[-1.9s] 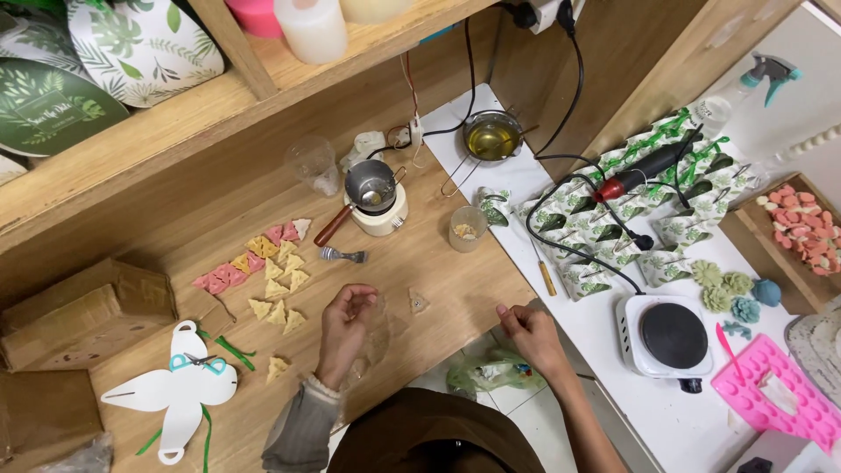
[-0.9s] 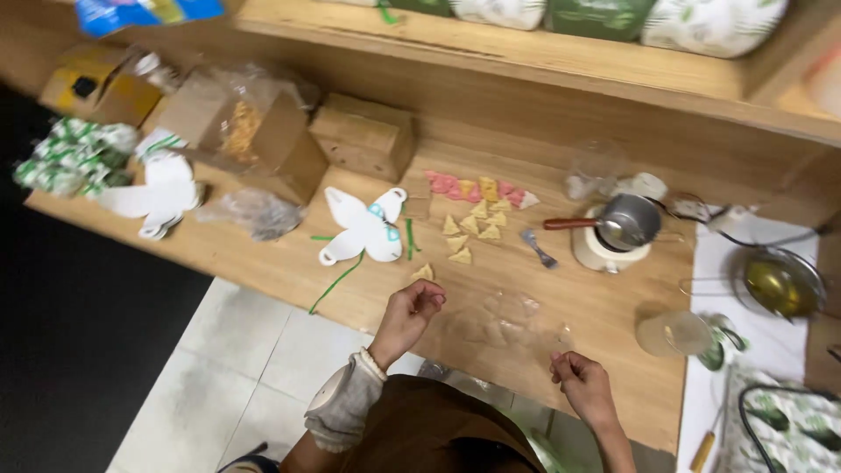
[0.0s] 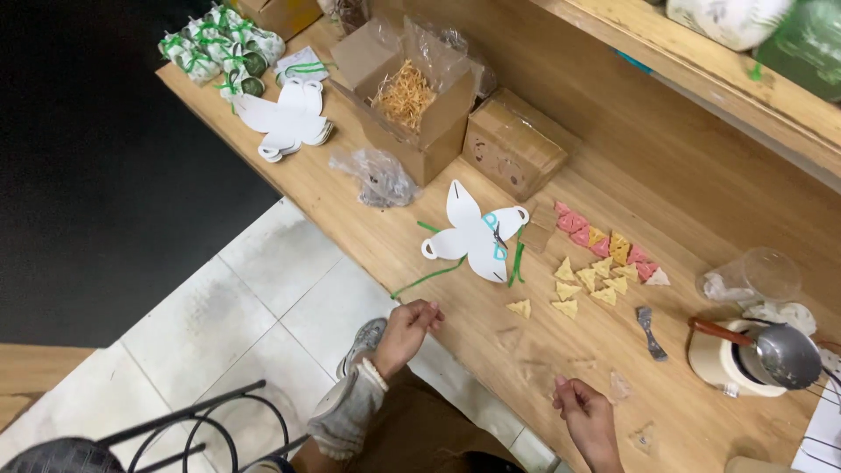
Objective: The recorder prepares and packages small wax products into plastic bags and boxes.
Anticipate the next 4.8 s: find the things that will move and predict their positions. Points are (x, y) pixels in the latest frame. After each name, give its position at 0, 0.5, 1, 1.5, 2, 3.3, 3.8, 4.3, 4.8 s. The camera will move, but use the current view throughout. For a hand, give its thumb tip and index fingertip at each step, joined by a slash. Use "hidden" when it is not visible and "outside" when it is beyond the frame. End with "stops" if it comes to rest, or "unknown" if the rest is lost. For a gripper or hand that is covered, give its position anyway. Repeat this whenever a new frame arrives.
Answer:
stack of printed plastic bags: (301, 68) (301, 68) (301, 68) (301, 68) (301, 68) (302, 60) (318, 74) outside (358, 189)
thin green ribbon: (302, 68) (302, 68) (302, 68) (302, 68) (302, 68) (302, 68) (330, 74) (325, 78) (320, 82)
left hand: (435, 304)/(437, 321) (319, 196)/(325, 200) (318, 173)/(336, 161) (380, 151)/(425, 180) (414, 303)/(457, 287) (291, 68)/(296, 59) (306, 76)/(302, 62) outside (339, 180)/(356, 180)
right hand: (559, 378)/(557, 402) (413, 276)/(417, 289) (361, 206)/(372, 204) (350, 205)/(368, 174) (466, 238)/(435, 219) unknown

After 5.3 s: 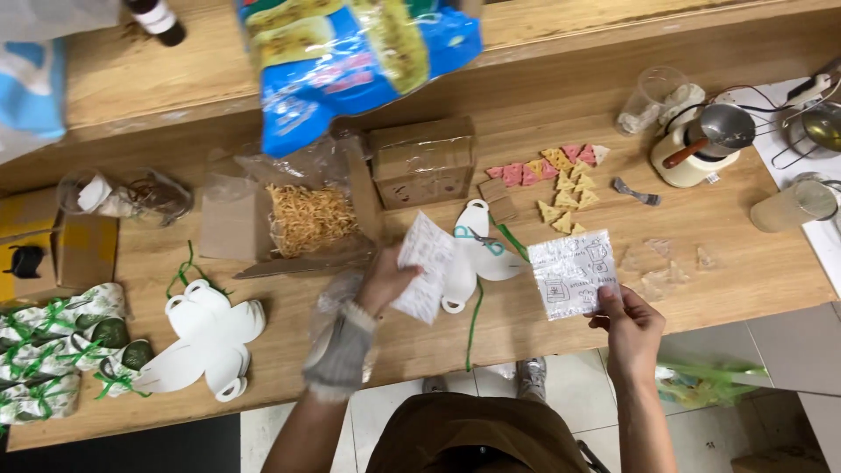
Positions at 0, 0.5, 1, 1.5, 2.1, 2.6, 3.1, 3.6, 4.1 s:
stack of printed plastic bags: (424, 265) (426, 245) stops
small printed plastic bag: (574, 275) (582, 286) (616, 268) (634, 273) (615, 303) (630, 310) (620, 288) (618, 276) (613, 286)
left hand: (419, 270)/(416, 254) (529, 223)/(552, 233) (597, 255)/(594, 247) (612, 258)/(610, 242) (598, 269)/(594, 258) (588, 247)/(603, 253) (567, 232)/(573, 237) (620, 244)/(603, 200) (602, 233)/(587, 232)
right hand: (605, 286)/(595, 285) (600, 259)/(594, 262) (617, 244)/(618, 234) (626, 259)/(614, 252) (615, 257)/(625, 253) (609, 271)/(626, 266) (618, 247)/(630, 254) (611, 245)/(611, 238) (610, 246)/(600, 223)

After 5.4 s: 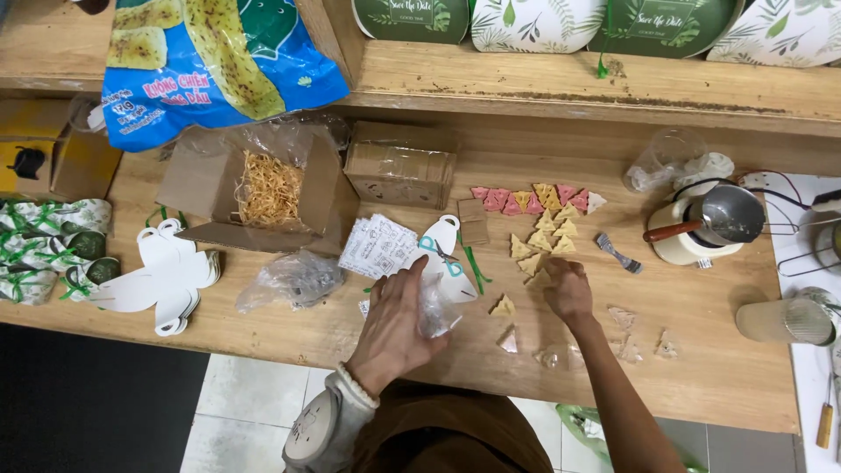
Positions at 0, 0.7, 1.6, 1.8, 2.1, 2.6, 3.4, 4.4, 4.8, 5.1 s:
small printed plastic bag: (435, 305) (455, 311) (447, 361) (407, 357) (399, 350) (385, 373) (408, 351) (422, 372) stops
small printed plastic bag: hidden hidden hidden hidden hidden hidden hidden (394, 263) (435, 327) (446, 326)
yellow triangular wax piece: (537, 279) (533, 287) (486, 296) (471, 299) (446, 304) (436, 338) (433, 345) (434, 356) stops
left hand: (444, 340)/(419, 258) (458, 338)/(447, 255) (505, 356)/(436, 239) (477, 323)/(416, 242) (424, 285)/(407, 244) (411, 325)/(414, 303) (383, 311)/(380, 296) (373, 270)/(375, 257) (412, 319)/(422, 266) (442, 318)/(436, 301)
right hand: (546, 285)/(552, 260) (544, 291)/(550, 283) (497, 311)/(486, 305) (479, 324)/(471, 301) (478, 293)/(481, 283) (470, 319)/(464, 294) (454, 317)/(450, 317) (475, 319)/(484, 302) (449, 321)/(449, 312) (454, 333)/(449, 308)

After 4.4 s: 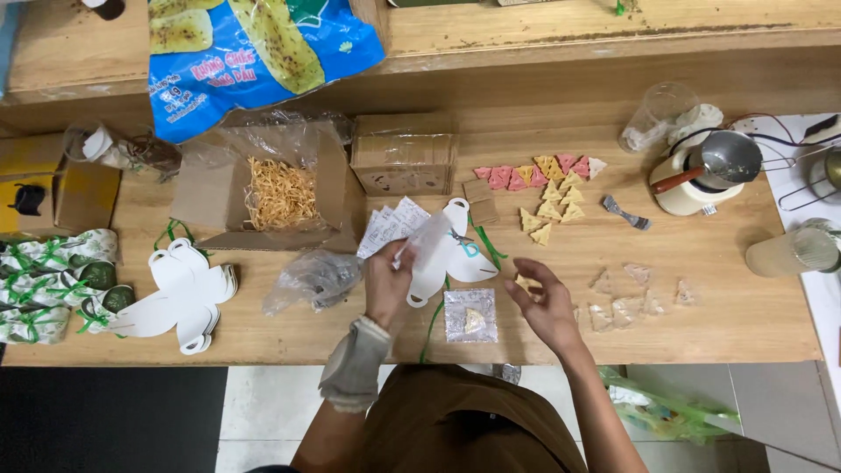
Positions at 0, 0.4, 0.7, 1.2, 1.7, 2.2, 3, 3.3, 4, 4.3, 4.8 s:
small printed plastic bag: (424, 240) (481, 290) (492, 287) (500, 293) (498, 297) (465, 301) (512, 317) (508, 309) (506, 294) (505, 289) (503, 287)
yellow triangular wax piece: (522, 281) hidden hidden hidden hidden (524, 277) (536, 289) (530, 274) (524, 270) (513, 276) (504, 270)
left hand: (405, 250)/(405, 238) (459, 283)/(463, 231) (490, 277)/(481, 263) (489, 279)/(495, 243) (489, 274)/(481, 253) (443, 283)/(440, 276) (504, 285)/(495, 274) (502, 272)/(499, 267) (490, 251)/(498, 240) (494, 244)/(495, 244) (477, 239)/(479, 237)
right hand: (512, 284)/(517, 268) (493, 284)/(489, 276) (500, 293)/(491, 271) (515, 281)/(496, 264) (531, 245)/(525, 243) (527, 290)/(516, 262) (546, 280)/(532, 270) (530, 261)/(527, 257) (538, 260)/(526, 246) (542, 264)/(532, 262) (538, 262)/(527, 265)

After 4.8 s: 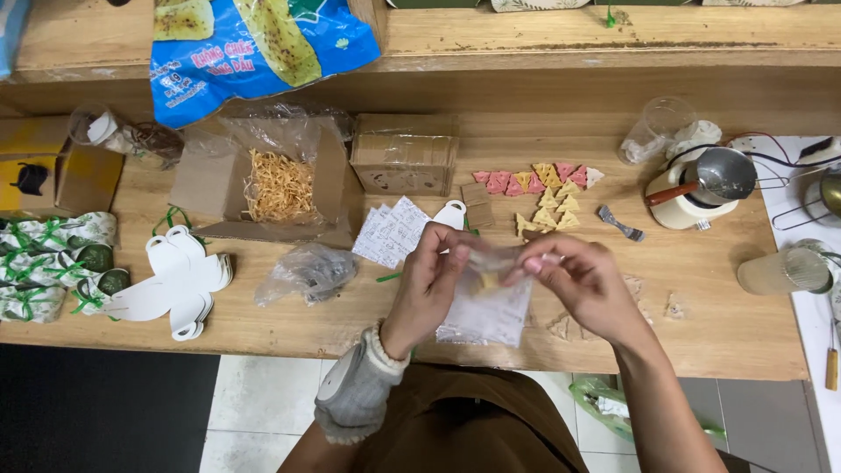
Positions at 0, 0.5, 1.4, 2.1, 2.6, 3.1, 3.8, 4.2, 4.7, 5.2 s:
small printed plastic bag: (460, 338) (460, 338) (460, 338) (457, 321) (462, 328) stops
small printed plastic bag: (488, 296) (465, 292) (444, 271) (379, 330) (385, 322) stops
small printed plastic bag: hidden hidden hidden hidden hidden hidden (470, 276) (461, 244) (466, 270) (466, 278)
yellow triangular wax piece: (489, 280) (466, 284) (454, 273) (385, 335) (387, 325) stops
left hand: (464, 248)/(467, 246) (446, 250)/(441, 247) (398, 242)/(394, 221) (366, 301)/(365, 305) (406, 237)/(401, 209) (401, 236)/(408, 225) (468, 271)/(470, 253) (457, 253)/(461, 240) (461, 279)/(458, 240) (471, 270)/(460, 255)
right hand: (522, 274)/(512, 275) (512, 263)/(510, 275) (490, 252)/(491, 218) (464, 298)/(467, 300) (482, 327)/(482, 328) (505, 328)/(503, 327) (479, 276)/(475, 250) (485, 264)/(478, 244) (484, 272)/(480, 258) (482, 277)/(477, 265)

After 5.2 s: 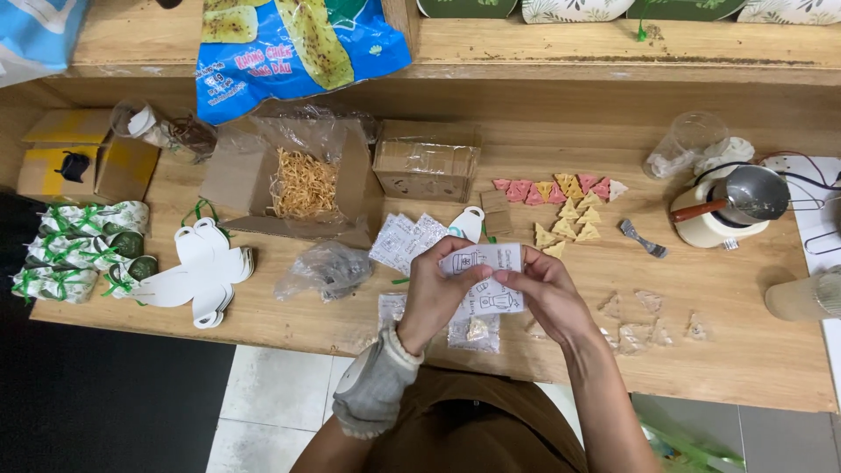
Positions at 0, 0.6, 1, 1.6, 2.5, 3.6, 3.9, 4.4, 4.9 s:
small printed plastic bag: (484, 277) (469, 270) (471, 265) (470, 281) (506, 293) (493, 289) (492, 287) (520, 280) (531, 290)
yellow triangular wax piece: (555, 250) (555, 250) (555, 250) (555, 250) (555, 250) (557, 247) (540, 260) (535, 270) (529, 284)
left hand: (489, 269)/(479, 254) (479, 264)/(469, 249) (480, 265)/(469, 246) (470, 262)/(464, 261) (526, 318)/(499, 244) (511, 325)/(488, 260) (504, 321)/(481, 255) (539, 307)/(511, 234) (513, 270)/(519, 259)
right hand: (499, 277)/(495, 265) (493, 276)/(494, 269) (496, 271)/(494, 262) (527, 255)/(523, 255) (521, 278)/(512, 274) (556, 257)/(553, 249) (559, 268)/(550, 258) (543, 277)/(523, 281) (553, 276)/(562, 268)

